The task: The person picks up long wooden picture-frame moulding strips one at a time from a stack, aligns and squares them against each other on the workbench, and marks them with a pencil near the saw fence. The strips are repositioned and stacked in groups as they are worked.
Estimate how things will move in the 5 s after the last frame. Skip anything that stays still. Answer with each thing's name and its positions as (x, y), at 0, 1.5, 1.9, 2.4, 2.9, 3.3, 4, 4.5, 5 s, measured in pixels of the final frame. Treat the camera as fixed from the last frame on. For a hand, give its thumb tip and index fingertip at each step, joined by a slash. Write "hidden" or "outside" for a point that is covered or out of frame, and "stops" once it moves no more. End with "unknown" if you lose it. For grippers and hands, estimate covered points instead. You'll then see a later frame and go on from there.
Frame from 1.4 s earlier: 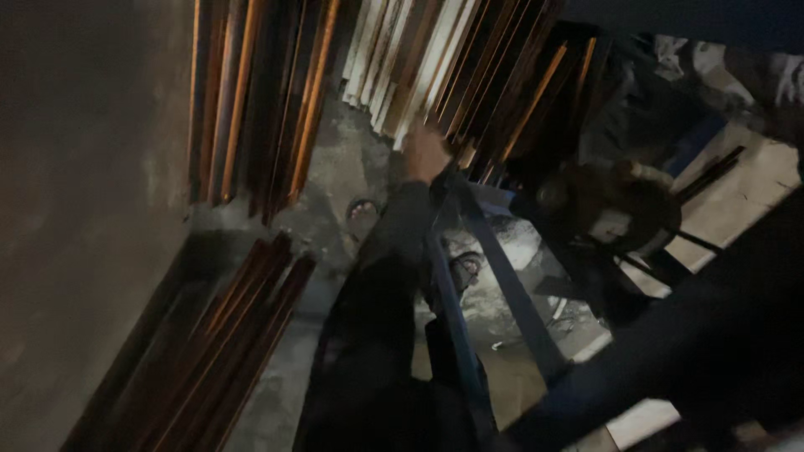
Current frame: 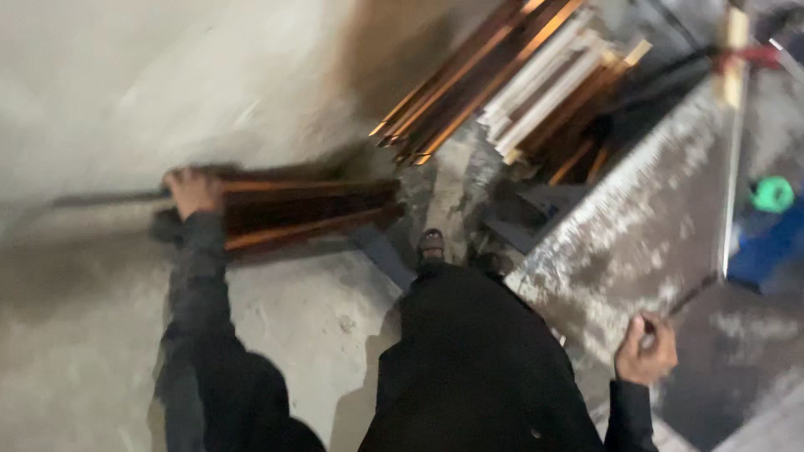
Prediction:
long brown and orange moulding strip: hidden outside (798, 338) (792, 308) (752, 301) (732, 300) (716, 301) stops
left hand: (214, 183)/(202, 175) (528, 313)/(525, 297) (581, 327)/(575, 319) (671, 299)/(662, 289) (658, 293)/(661, 283) (662, 293)/(660, 287) (657, 292)/(656, 287) stops
right hand: (637, 316)/(641, 317) (723, 332)/(778, 321) (721, 330)/(766, 329) (729, 301)/(786, 296) (725, 299)/(782, 283) (713, 299)/(774, 284) (713, 301)/(747, 295) (709, 301)/(745, 295) (704, 301)/(736, 296)

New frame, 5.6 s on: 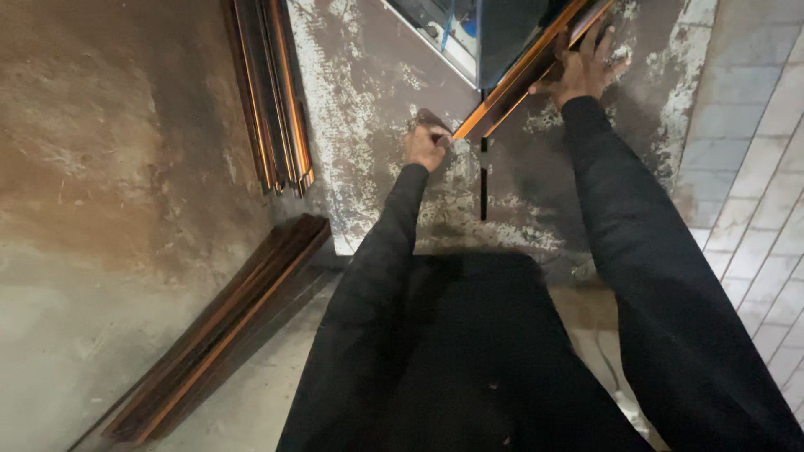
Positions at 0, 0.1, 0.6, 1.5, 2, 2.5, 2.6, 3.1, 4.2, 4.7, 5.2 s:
long brown and orange moulding strip: (538, 60) (538, 59) (546, 85) (632, 82) (613, 83) (596, 177) (597, 202) (529, 235) (489, 194) stops
left hand: (451, 135)/(455, 132) (451, 133)/(456, 129) (424, 175)/(429, 174) (439, 271)/(424, 256) (423, 276)/(417, 260) (433, 290)/(425, 262) (422, 297)/(418, 276) (310, 204)/(290, 189) (397, 108)/(350, 63) (390, 100)/(343, 55) (447, 150)/(399, 102)
right hand: (525, 87)/(556, 33) (522, 84)/(551, 37) (523, 110)/(560, 41) (540, 192)/(528, 156) (544, 140)/(533, 116) (507, 226)/(488, 211) (499, 247)/(490, 223) (567, 271)/(587, 243) (536, 250)/(547, 228) (527, 245)/(537, 222) (544, 263)/(559, 241)

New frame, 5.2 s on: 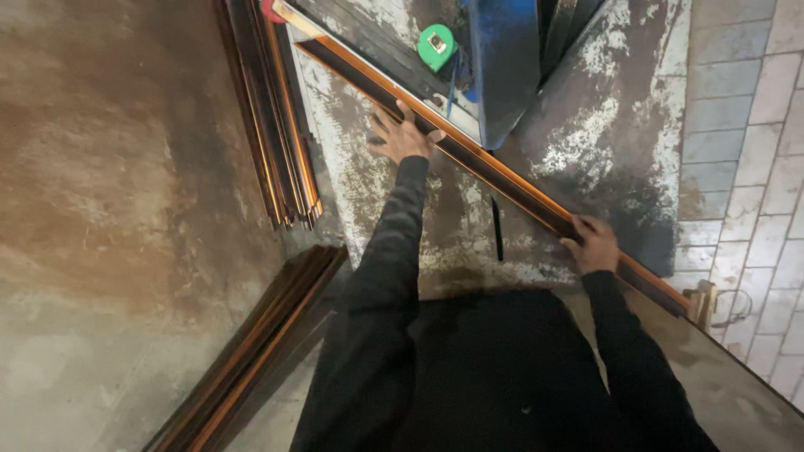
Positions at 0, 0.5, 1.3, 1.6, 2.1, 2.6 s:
long brown and orange moulding strip: (496, 176) (496, 176) (614, 306) (615, 308) (550, 214) (531, 218)
short mitred brown and orange moulding piece: hidden hidden (406, 253) (441, 314) (443, 297) (443, 297)
left hand: (449, 133)/(398, 90) (449, 133)/(397, 85) (448, 264)/(399, 246) (472, 322)/(440, 300) (482, 270)/(479, 262) (484, 264)/(483, 253)
right hand: (560, 240)/(572, 214) (577, 252)/(591, 229) (609, 321)/(623, 298) (615, 318)/(613, 297) (549, 221)/(571, 185) (527, 227)/(559, 173)

